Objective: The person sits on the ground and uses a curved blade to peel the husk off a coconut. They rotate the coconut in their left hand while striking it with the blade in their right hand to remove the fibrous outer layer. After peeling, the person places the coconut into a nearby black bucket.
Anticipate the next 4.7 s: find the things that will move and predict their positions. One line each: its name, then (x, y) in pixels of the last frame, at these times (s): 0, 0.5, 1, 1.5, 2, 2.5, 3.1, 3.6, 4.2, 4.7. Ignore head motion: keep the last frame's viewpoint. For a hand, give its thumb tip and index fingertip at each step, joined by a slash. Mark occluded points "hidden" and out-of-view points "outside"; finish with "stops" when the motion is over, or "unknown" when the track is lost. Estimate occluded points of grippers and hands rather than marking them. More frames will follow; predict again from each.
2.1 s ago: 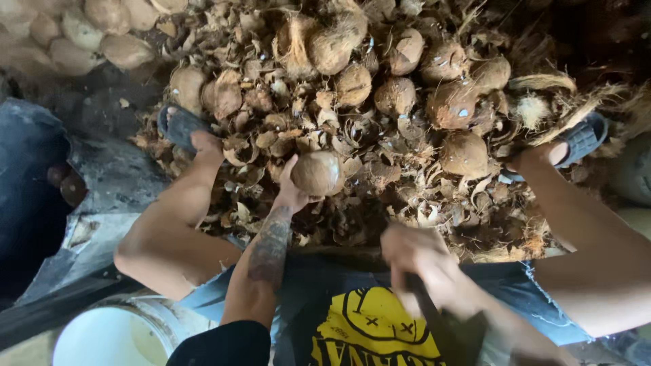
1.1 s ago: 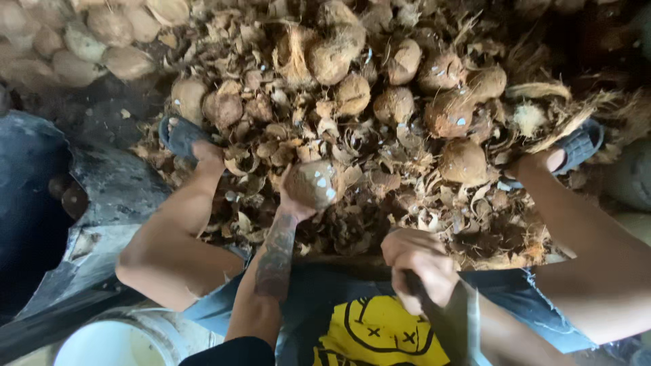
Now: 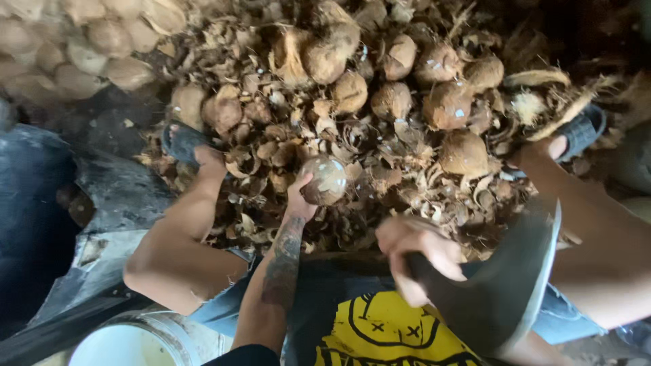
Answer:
curved metal blade: (509, 290) (463, 279) (395, 179) (369, 195) (352, 203) (358, 206) (369, 208) (406, 221) (400, 209) (381, 221)
left hand: (315, 174)/(319, 168) (312, 178)/(317, 167) (286, 158)/(310, 156) (291, 167)/(305, 162) (295, 168)/(313, 166) (292, 166)/(309, 165) (283, 166)/(301, 159) (313, 171)/(322, 172) (311, 171)/(312, 158) (307, 164)/(314, 157)
right hand: (377, 259)/(378, 254) (400, 254)/(390, 275) (387, 240)/(389, 237) (379, 244)/(388, 258) (363, 262)/(370, 266) (367, 249)/(371, 253) (366, 250)/(371, 263) (401, 276)/(383, 261) (371, 294)/(374, 291) (370, 262)/(373, 270)

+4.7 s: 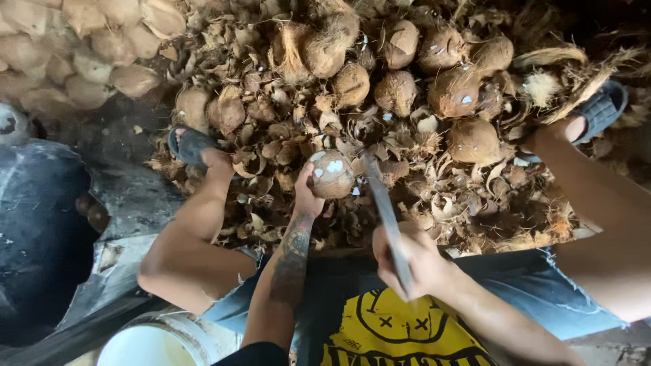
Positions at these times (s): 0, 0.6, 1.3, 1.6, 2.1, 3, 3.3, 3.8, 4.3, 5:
brown coconut with white patches: (331, 175) (331, 180) (330, 184) (332, 189) (327, 185) (317, 185) (322, 178) (326, 182) (320, 183) (318, 183)
curved metal blade: (387, 219) (455, 311) (360, 256) (371, 210) (368, 205) (350, 215) (420, 246) (383, 202) (363, 214) (378, 194)
left hand: (311, 163)/(318, 156) (311, 168)/(326, 164) (311, 167)/(320, 168) (317, 168)/(326, 166) (305, 168)/(324, 170) (286, 169)/(297, 164) (328, 184)/(310, 161) (306, 178)/(327, 170) (295, 172)/(309, 170) (286, 169)/(311, 162)
right hand: (378, 260)/(382, 269) (376, 278)/(389, 280) (373, 279)/(379, 285) (379, 245)/(394, 264) (385, 252)/(386, 244) (376, 281)/(381, 274) (389, 285)/(391, 290) (387, 264)/(388, 272) (371, 258)/(377, 259) (387, 249)/(394, 250)

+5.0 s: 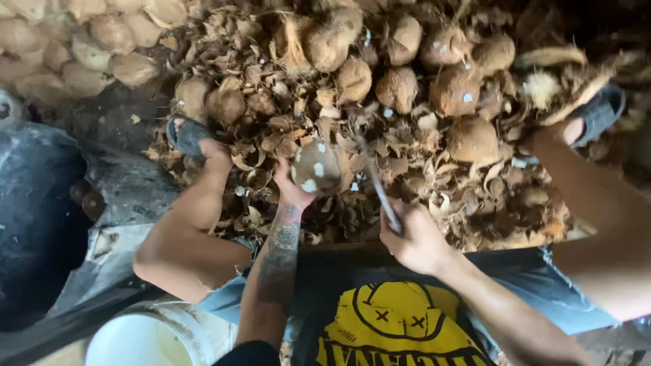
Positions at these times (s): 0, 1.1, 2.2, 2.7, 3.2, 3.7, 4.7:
brown coconut with white patches: (316, 169) (336, 174) (323, 157) (324, 165) (332, 171) (326, 166) (334, 170)
curved metal blade: (376, 181) (368, 203) (408, 181) (384, 177) (362, 199) (375, 235) (361, 192)
left hand: (284, 153)/(310, 148) (320, 172)/(335, 152) (311, 148)/(314, 134) (300, 151)/(313, 149) (311, 152)/(316, 161) (342, 194)/(305, 148) (320, 158)/(329, 162)
right hand: (383, 236)/(389, 237) (374, 283)/(379, 279) (411, 229)/(408, 231) (385, 249)/(380, 241) (368, 252)/(381, 282) (384, 265)/(378, 263) (369, 243)/(375, 241)

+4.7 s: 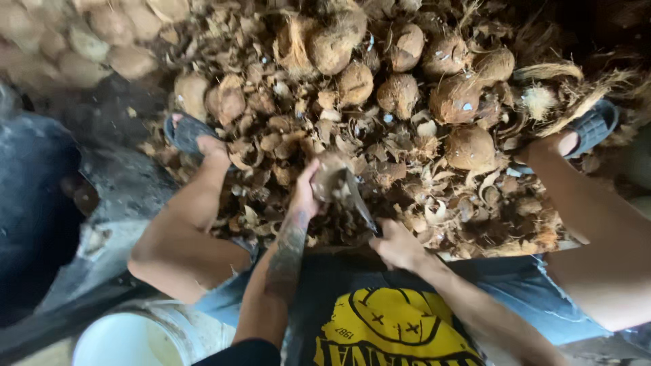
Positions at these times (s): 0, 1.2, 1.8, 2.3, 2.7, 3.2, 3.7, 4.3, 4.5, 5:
brown coconut with white patches: (332, 178) (325, 183) (318, 176) (319, 185) (323, 181) (307, 173) (321, 176) (320, 172) (316, 170) (324, 181)
curved metal blade: (359, 201) (580, 260) (388, 242) (375, 217) (423, 299) (424, 201) (343, 225) (361, 200) (370, 171) (355, 197)
left hand: (318, 165)/(327, 169) (310, 174)/(319, 162) (292, 163)/(316, 160) (287, 167)/(312, 160) (306, 164)/(321, 168) (283, 162)/(310, 161) (299, 160)/(314, 163) (298, 158)/(309, 159) (290, 161)/(310, 157) (302, 156)/(320, 164)
right hand: (364, 253)/(370, 251) (479, 307)/(466, 316) (390, 290)/(389, 296) (388, 287)/(389, 295) (399, 296)/(397, 259) (407, 257)/(410, 257) (360, 263)/(366, 228) (366, 234)/(370, 247) (382, 231)/(386, 238) (357, 239)/(371, 255)

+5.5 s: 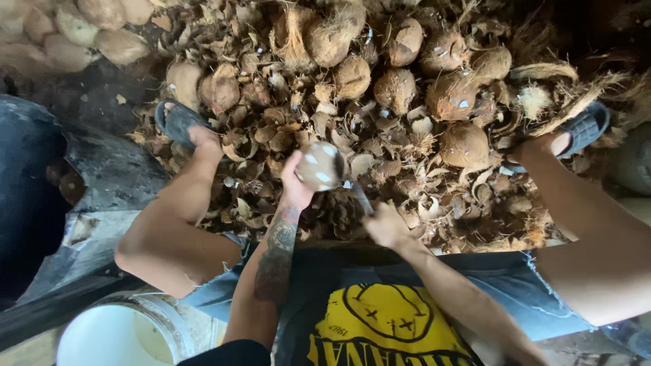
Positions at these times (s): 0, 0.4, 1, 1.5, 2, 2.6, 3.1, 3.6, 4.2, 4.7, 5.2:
curved metal blade: (361, 196) (348, 199) (375, 201) (372, 195) (353, 190) (367, 193) (362, 194) (351, 197) (359, 198) (396, 253) (389, 191)
left hand: (300, 156)/(314, 157) (290, 159)/(311, 155) (298, 163)/(312, 162) (301, 159)/(307, 149) (315, 165)/(311, 157) (292, 157)/(300, 147) (304, 162)/(309, 152) (293, 158)/(308, 154) (293, 163)/(303, 154) (311, 171)/(296, 152) (298, 163)/(310, 155)
right hand: (359, 235)/(361, 232) (364, 253)/(369, 249) (369, 241)/(379, 241) (369, 226)/(381, 251) (358, 235)/(366, 248) (360, 226)/(367, 248) (355, 232)/(360, 237) (353, 237)/(353, 226) (359, 241)/(361, 241) (371, 253)/(371, 261) (380, 258)/(373, 261)

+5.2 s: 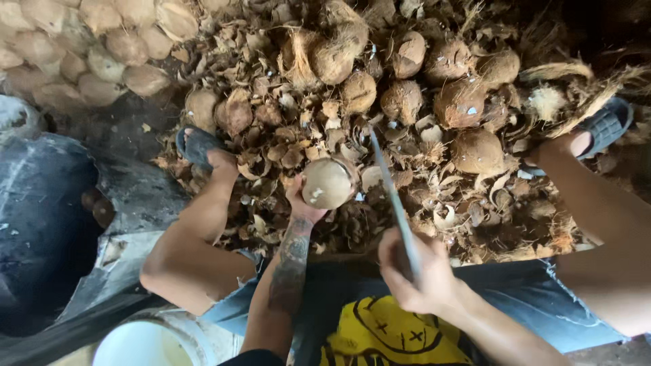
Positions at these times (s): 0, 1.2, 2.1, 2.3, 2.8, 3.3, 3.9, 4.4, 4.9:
curved metal blade: (395, 201) (367, 225) (357, 220) (348, 211) (371, 215) (371, 210) (346, 239) (386, 201) (371, 237)
left hand: (306, 177)/(318, 168) (307, 167)/(319, 166) (310, 171)/(325, 172) (311, 170)/(325, 172) (307, 169)/(319, 166) (298, 166)/(314, 166) (313, 166)/(326, 170) (317, 174)/(335, 179) (302, 175)/(319, 179)
right hand: (388, 268)/(381, 272) (385, 260)/(386, 250) (387, 261)/(386, 242) (378, 258)/(382, 247) (386, 258)/(391, 255) (389, 265)/(394, 267) (379, 261)/(381, 242) (399, 254)/(399, 242) (384, 269)/(391, 251)

